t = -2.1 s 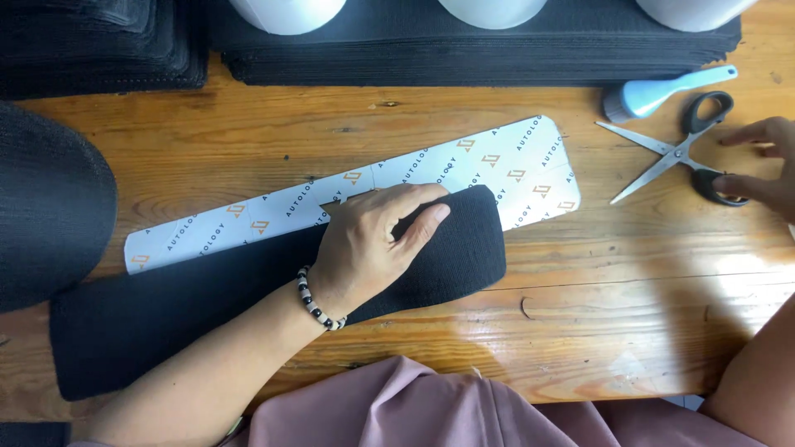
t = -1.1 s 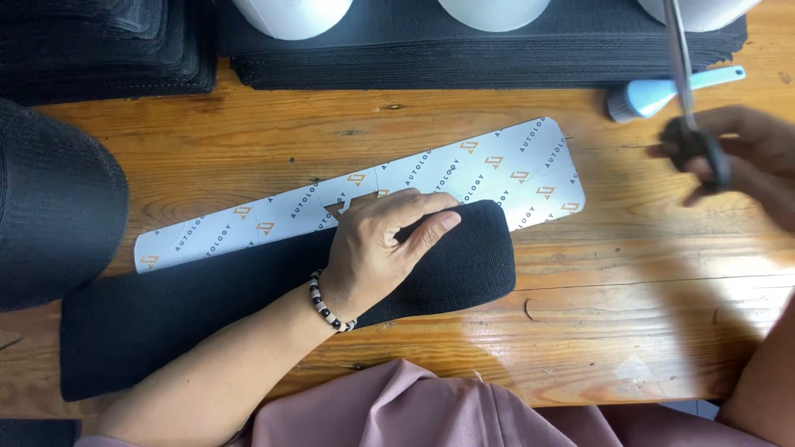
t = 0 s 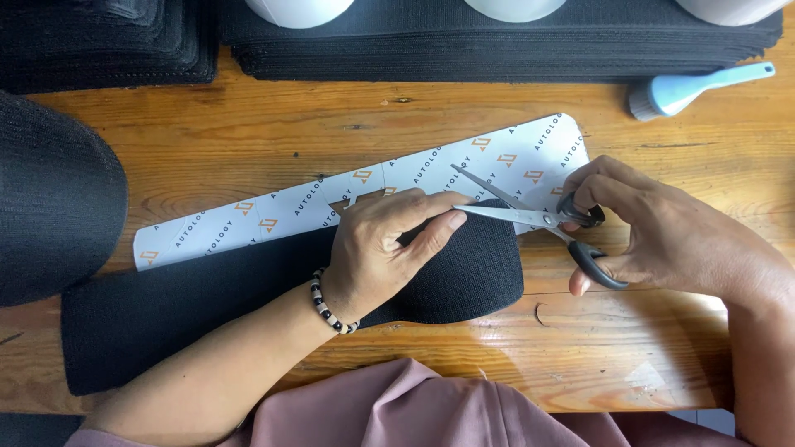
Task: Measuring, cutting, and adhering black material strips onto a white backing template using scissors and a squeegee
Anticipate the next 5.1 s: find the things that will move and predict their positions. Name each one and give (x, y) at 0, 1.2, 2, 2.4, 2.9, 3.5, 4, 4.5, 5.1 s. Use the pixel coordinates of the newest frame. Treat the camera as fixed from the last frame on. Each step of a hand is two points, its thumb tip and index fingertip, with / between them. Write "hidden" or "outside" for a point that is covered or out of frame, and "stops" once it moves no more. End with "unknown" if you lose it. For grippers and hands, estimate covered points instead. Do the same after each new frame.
black-handled scissors: (548, 220) (546, 219) (543, 220) (544, 221) (543, 220) (610, 180) (573, 214) (559, 221) (557, 220)
right hand: (572, 292)/(581, 228) (566, 289)/(583, 228) (564, 294)/(592, 235) (563, 294)/(592, 237) (562, 292)/(591, 235) (611, 240)/(625, 208) (600, 286)/(620, 227) (588, 287)/(605, 221) (584, 285)/(604, 224)

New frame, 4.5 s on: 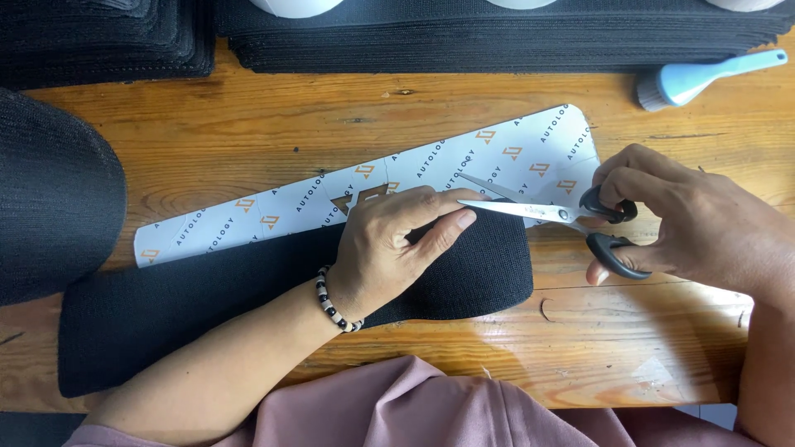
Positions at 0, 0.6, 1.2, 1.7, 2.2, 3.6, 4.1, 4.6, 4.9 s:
black-handled scissors: (564, 215) (562, 214) (560, 210) (659, 169) (720, 143) (783, 188) stops
black fabric strip: (298, 288) (298, 289) (298, 288) (298, 292) (298, 293) (492, 167) (443, 201) (423, 199) (413, 200)
left hand: (467, 216)/(477, 200) (467, 215)/(479, 199) (467, 214)/(483, 199) (468, 214)/(480, 195) (474, 203)/(485, 183) (290, 173)/(278, 164) (300, 183)/(282, 187) (267, 176)/(257, 176) (360, 242)/(340, 158)
right hand: (593, 282)/(611, 214) (589, 279)/(610, 217) (592, 262)/(610, 222) unknown

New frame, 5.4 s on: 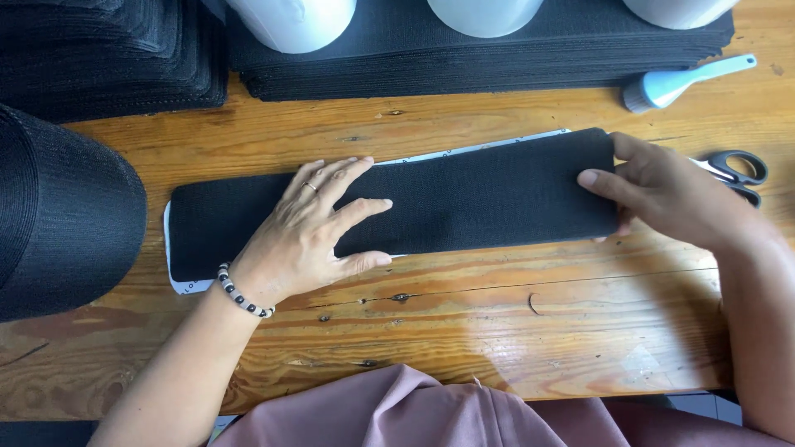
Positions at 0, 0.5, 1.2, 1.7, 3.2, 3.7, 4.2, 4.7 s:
black fabric strip: (397, 209) (414, 204) (414, 200) (400, 190) (393, 186) (389, 183) (376, 183) (409, 190)
white printed backing template: (397, 161) (397, 161) (397, 161) (397, 161) (445, 122) (430, 125) stops
left hand: (387, 259)/(387, 206) (387, 262)/(396, 200) (385, 249)/(390, 213) (357, 213)/(375, 196) (391, 242)/(397, 175) (392, 235)/(393, 166) (381, 235)/(377, 165) (403, 238)/(403, 184)
right hand: (586, 179)/(584, 182) (595, 160)/(598, 166) (600, 159)/(609, 169) (596, 167)/(582, 172) (591, 179)/(602, 130) (568, 175)/(597, 114) (550, 174)/(581, 109) (612, 166)/(624, 120)

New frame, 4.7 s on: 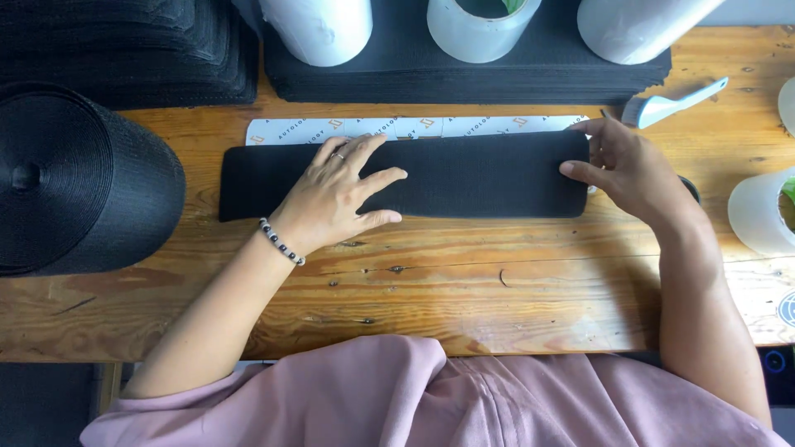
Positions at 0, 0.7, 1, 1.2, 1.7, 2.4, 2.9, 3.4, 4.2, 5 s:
light blue brush: (671, 106) (671, 106) (671, 106) (671, 106) (665, 109) (572, 135) (585, 150) (562, 126) (523, 136) (506, 161)
left hand: (398, 216)/(400, 173) (404, 212)/(402, 172) (395, 198)/(395, 172) (393, 203)/(389, 178) stops
right hand: (565, 167)/(577, 131) (569, 160)/(580, 149) (563, 164)/(574, 153) (613, 133)/(607, 129) (660, 125)/(675, 105) (582, 146)/(570, 131) (593, 157)/(582, 142) (564, 135)/(557, 120) (533, 153)/(523, 133) (527, 167)/(514, 148)

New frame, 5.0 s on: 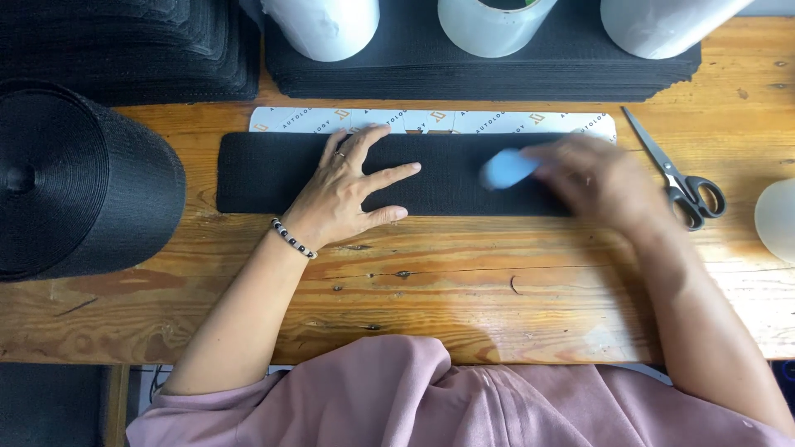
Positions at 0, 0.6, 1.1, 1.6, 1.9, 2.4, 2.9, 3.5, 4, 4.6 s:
light blue brush: (522, 165) (594, 128) (578, 138) (537, 159) (547, 140) (522, 138) (487, 164) (583, 186) (563, 140) (554, 129)
left hand: (404, 210)/(419, 167) (404, 210)/(419, 166) (403, 215)/(410, 159) (396, 208)/(409, 153) (410, 217)/(416, 152) (408, 214)/(422, 153) stops
right hand: (544, 171)/(530, 151) (603, 140)/(595, 121) (585, 164)/(583, 135) (562, 174)/(552, 148) (568, 157)/(564, 130) (552, 160)/(540, 136) (526, 170)/(512, 149) (606, 185)/(598, 175) (589, 150)/(582, 141) (579, 146)/(567, 127)

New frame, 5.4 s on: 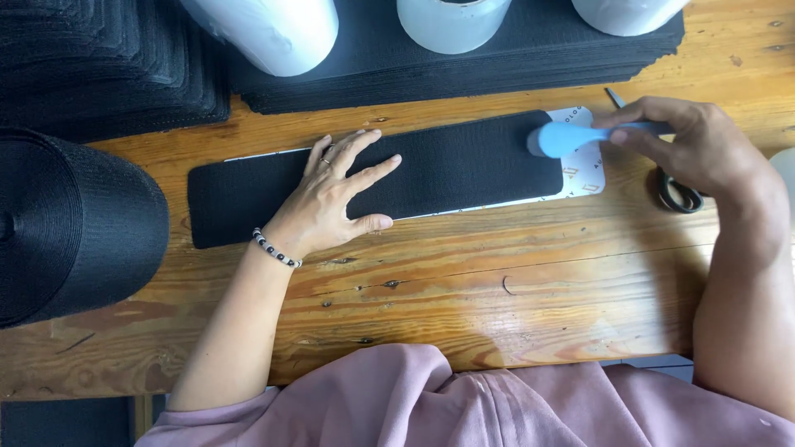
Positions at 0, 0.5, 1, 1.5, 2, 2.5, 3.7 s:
black fabric strip: (376, 180) (376, 179) (377, 178) (374, 179) (371, 178) (371, 177) (400, 177)
light blue brush: (581, 137) (603, 122) (613, 111) (564, 103) (545, 140) (589, 102) (604, 98)
left hand: (390, 220)/(400, 161) (390, 220)/(400, 161) (390, 220)/(401, 162) (389, 221)/(400, 163) (382, 221)/(395, 164) (383, 223)/(398, 165) (414, 219)/(430, 160)
right hand: (608, 138)/(595, 126) (632, 133)/(622, 116) (638, 123)/(627, 111) (591, 119)/(581, 102) (580, 149)/(566, 134) (602, 128)/(594, 152) (611, 123)/(608, 141)

